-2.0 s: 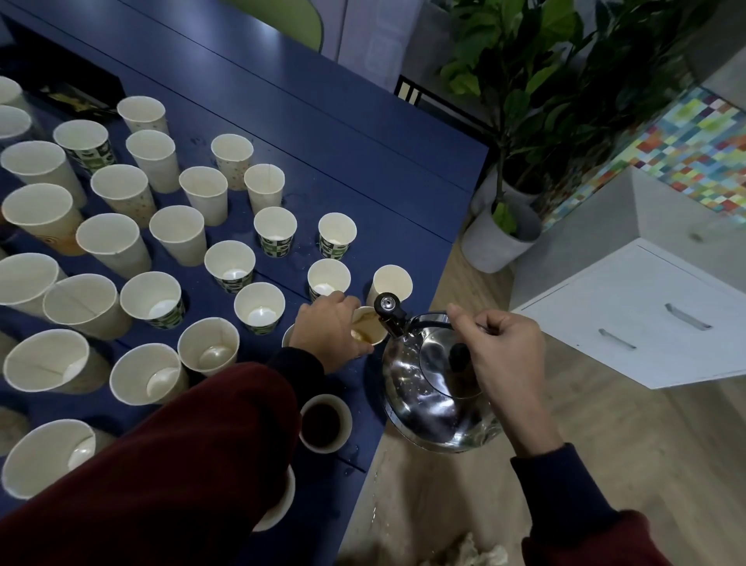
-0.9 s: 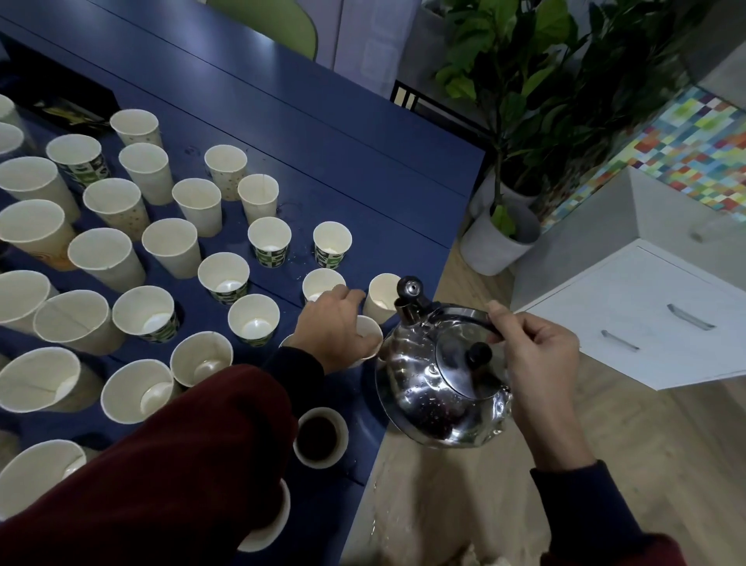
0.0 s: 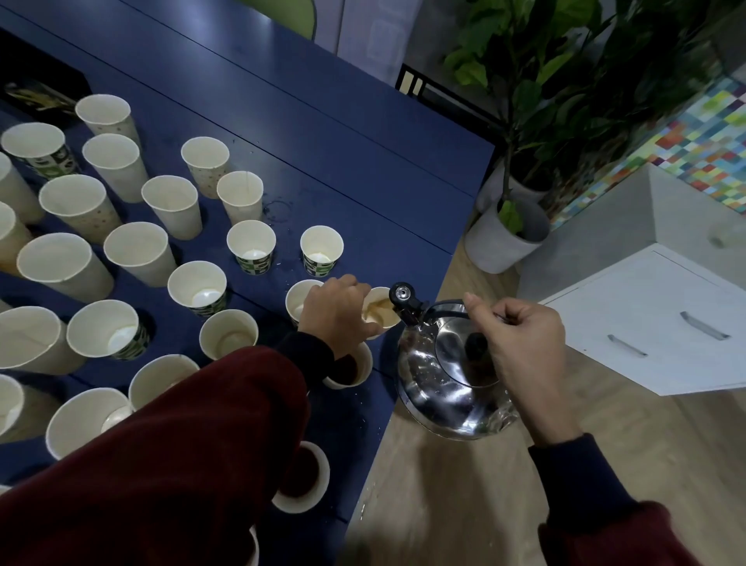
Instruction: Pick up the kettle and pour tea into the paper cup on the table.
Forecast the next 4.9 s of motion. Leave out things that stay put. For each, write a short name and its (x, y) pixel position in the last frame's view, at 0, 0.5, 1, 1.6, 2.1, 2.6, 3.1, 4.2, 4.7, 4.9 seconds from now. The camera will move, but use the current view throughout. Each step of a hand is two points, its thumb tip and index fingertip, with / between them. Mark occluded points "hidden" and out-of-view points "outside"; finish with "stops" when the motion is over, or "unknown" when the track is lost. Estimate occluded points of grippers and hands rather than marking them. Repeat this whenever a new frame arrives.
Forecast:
steel kettle: (459, 368) (462, 368) (444, 353) (404, 365) (410, 386) (410, 387) (402, 374) (276, 518) (150, 545) (117, 560)
green patterned paper cup: (302, 300) (302, 300) (316, 303) (316, 294) (314, 309) (318, 306) (316, 305) (282, 317) stops
green patterned paper cup: (228, 335) (228, 335) (228, 335) (228, 335) (228, 335) (228, 335) (228, 335) (232, 337) (137, 355) (117, 369)
left hand: (382, 323)/(364, 299) (384, 323)/(365, 301) (323, 320)/(312, 276) (326, 317)/(306, 279) (331, 331)/(313, 276) (336, 322)/(319, 273) (322, 325)/(312, 276) (238, 369)/(236, 311) (169, 390)/(189, 288) (151, 404)/(171, 312)
right hand: (467, 291)/(486, 340) (475, 290)/(498, 340) (490, 261)/(496, 314) (420, 258)/(443, 317) (419, 268)/(454, 335) (418, 267)/(435, 329) (441, 265)/(457, 331) (347, 375)/(361, 478) (220, 361)/(211, 476) (191, 359)/(158, 482)

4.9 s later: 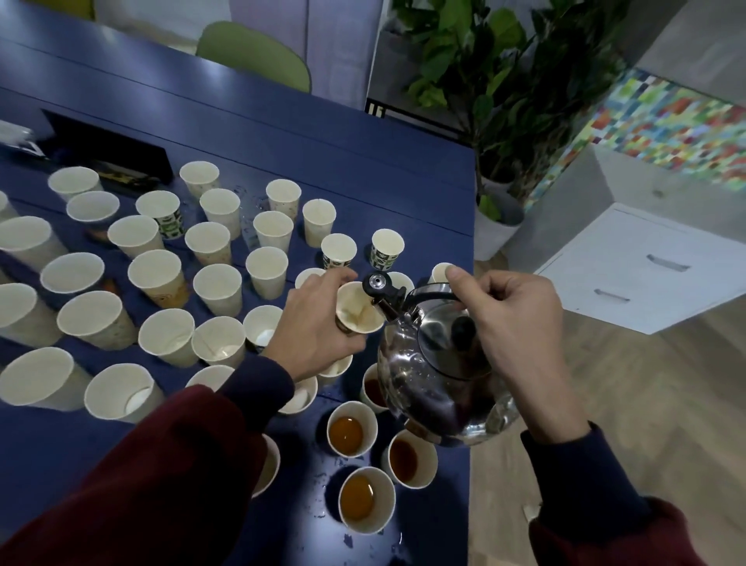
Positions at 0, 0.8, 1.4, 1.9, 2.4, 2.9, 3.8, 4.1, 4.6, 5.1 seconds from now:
steel kettle: (445, 364) (440, 375) (437, 354) (441, 343) (432, 376) (429, 400) (429, 413) (430, 408) (421, 402) (423, 429)
white paper cup: (335, 365) (335, 365) (335, 365) (335, 365) (333, 352) (346, 326) (347, 336) (349, 334) (349, 338) (344, 353)
left hand: (368, 335)/(357, 281) (364, 338)/(355, 286) (364, 318)/(354, 266) (364, 333)/(356, 291) (340, 376)/(327, 335) (356, 353)/(346, 306) (363, 358)/(350, 307) (366, 355)/(352, 304) (361, 364)/(350, 316) (349, 380)/(336, 335)
right hand: (450, 263)/(463, 315) (439, 269)/(474, 331) (480, 253)/(479, 310) (479, 254)/(475, 303) (464, 275)/(468, 328) (434, 299)/(454, 347) (433, 306)/(458, 359) (436, 304)/(464, 359) (442, 298)/(463, 351) (474, 325)/(475, 378)

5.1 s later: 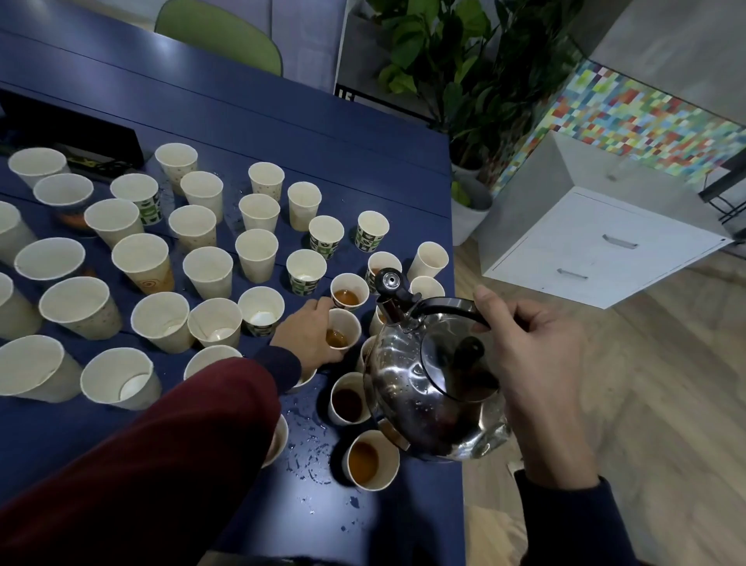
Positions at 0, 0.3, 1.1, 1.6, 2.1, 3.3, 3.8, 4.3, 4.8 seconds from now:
steel kettle: (436, 380) (437, 414) (354, 539) (315, 548) outside outside (312, 513) (353, 443) (371, 422)
white paper cup: (275, 440) (275, 440) (265, 440) (264, 419) (260, 427) (275, 433) (267, 438) stops
white paper cup: (304, 376) (304, 376) (304, 376) (304, 376) (304, 376) (304, 376) (296, 366) (309, 361) (303, 350)
left hand: (347, 355)/(332, 313) (311, 344)/(290, 316) (288, 455)/(267, 410) (285, 441)/(277, 387) (266, 452)/(272, 394) (279, 462)/(280, 410) (283, 395)/(276, 356) (300, 388)/(296, 347) (305, 378)/(294, 327)
right hand: (479, 284)/(480, 332) (481, 314)/(477, 363) (384, 425)/(394, 474) (348, 430)/(353, 488) (336, 447)/(343, 513) (357, 443)/(361, 500) (370, 397)/(367, 453) (380, 335)/(396, 389) (370, 318)/(391, 365)

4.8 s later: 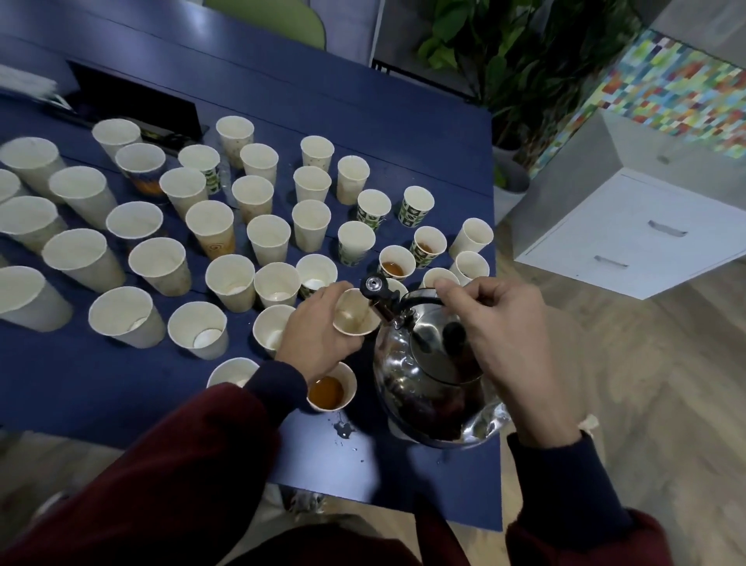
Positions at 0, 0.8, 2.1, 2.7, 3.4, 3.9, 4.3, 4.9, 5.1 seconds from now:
steel kettle: (439, 368) (444, 364) (393, 357) (309, 427) (279, 446) (261, 453) (271, 439) (326, 384) (349, 361)
white paper cup: (232, 375) (232, 375) (232, 375) (239, 382) (219, 371) (212, 368) (216, 376) (211, 369) (209, 366)
left hand: (363, 335)/(353, 288) (374, 329)/(358, 287) (292, 353)/(261, 323) (259, 411)/(239, 364) (247, 392)/(231, 336) (248, 388)/(234, 337) (255, 395)/(229, 352) (283, 351)/(257, 313) (301, 353)/(267, 305)
right hand: (440, 274)/(457, 319) (449, 272)/(464, 314) (412, 261)/(420, 308) (314, 315)/(340, 368) (281, 338)/(296, 390) (270, 340)/(275, 393) (308, 330)/(314, 375) (340, 263)/(371, 318) (353, 245)/(386, 289)

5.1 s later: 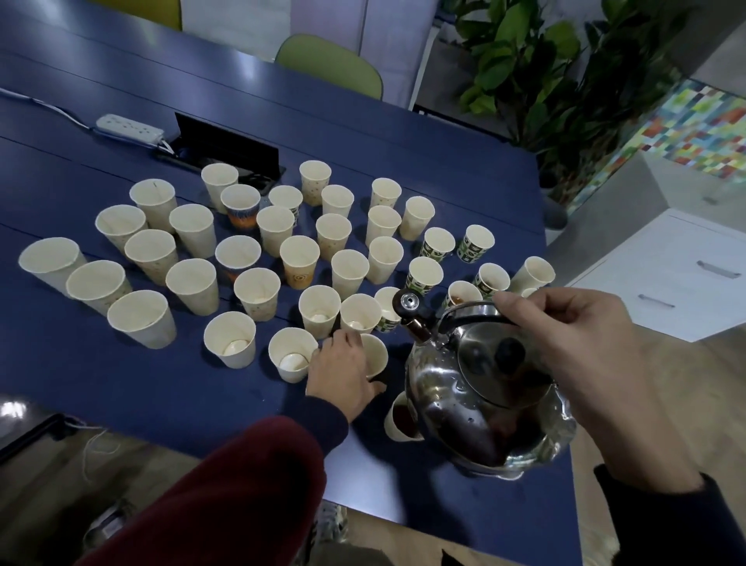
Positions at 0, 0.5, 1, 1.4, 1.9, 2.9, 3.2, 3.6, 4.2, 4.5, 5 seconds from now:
steel kettle: (487, 391) (510, 371) (521, 377) (518, 377) (494, 369) (490, 348) (478, 340) (455, 328) (444, 311) (444, 316) (460, 299)
white paper cup: (368, 356) (381, 340) (394, 343) (390, 342) (379, 340) (375, 359) stops
left hand: (387, 381)/(355, 334) (396, 357)/(379, 318) (414, 357)/(399, 316) (415, 355)/(393, 316) (401, 354)/(378, 319) (389, 345)/(355, 325) (362, 326)/(358, 291) (372, 326)/(365, 280) (368, 327)/(362, 293) (368, 329)/(365, 293) (388, 304)/(382, 277)
right hand: (499, 288)/(515, 326) (499, 289)/(523, 322) (497, 299)/(531, 337) (489, 294)/(523, 329) (481, 289)/(506, 327) (487, 264)/(510, 304) (473, 261)/(493, 298) (447, 255)/(473, 290) (439, 249)/(456, 278) (442, 252)/(462, 283) (481, 225)/(492, 263)

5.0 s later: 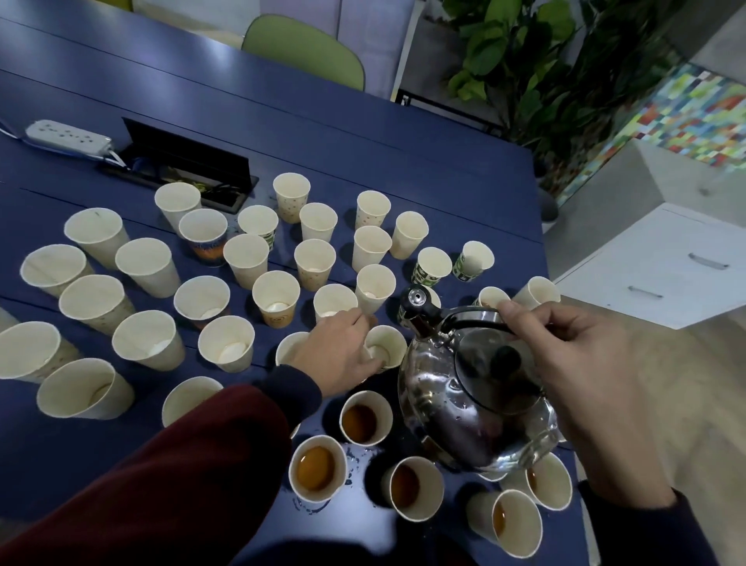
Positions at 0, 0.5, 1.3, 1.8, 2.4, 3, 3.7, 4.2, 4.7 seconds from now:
steel kettle: (476, 391) (508, 383) (524, 391) (524, 391) (538, 358) (534, 325) (537, 327) (540, 331) (537, 319)
green patterned paper cup: (385, 348) (398, 342) (415, 335) (413, 340) (407, 350) (413, 353) stops
green patterned paper cup: (421, 301) (421, 301) (421, 301) (421, 301) (421, 301) (427, 304) (444, 299) (444, 298) (439, 312)
left hand: (383, 357)/(374, 321) (391, 357)/(386, 324) (409, 355)/(403, 318) (409, 358)/(403, 320) (406, 379)/(402, 327) (424, 319)/(414, 278) (449, 314)/(438, 276) (447, 313)/(438, 277) (438, 326)/(431, 291)
right hand: (500, 298)/(514, 342) (508, 298)/(522, 331) (515, 301)/(528, 323) (523, 302)/(540, 333) (572, 275)/(579, 318) (541, 251)/(560, 287) (536, 250)/(551, 281) (536, 255)/(550, 291) (563, 242)/(566, 282)

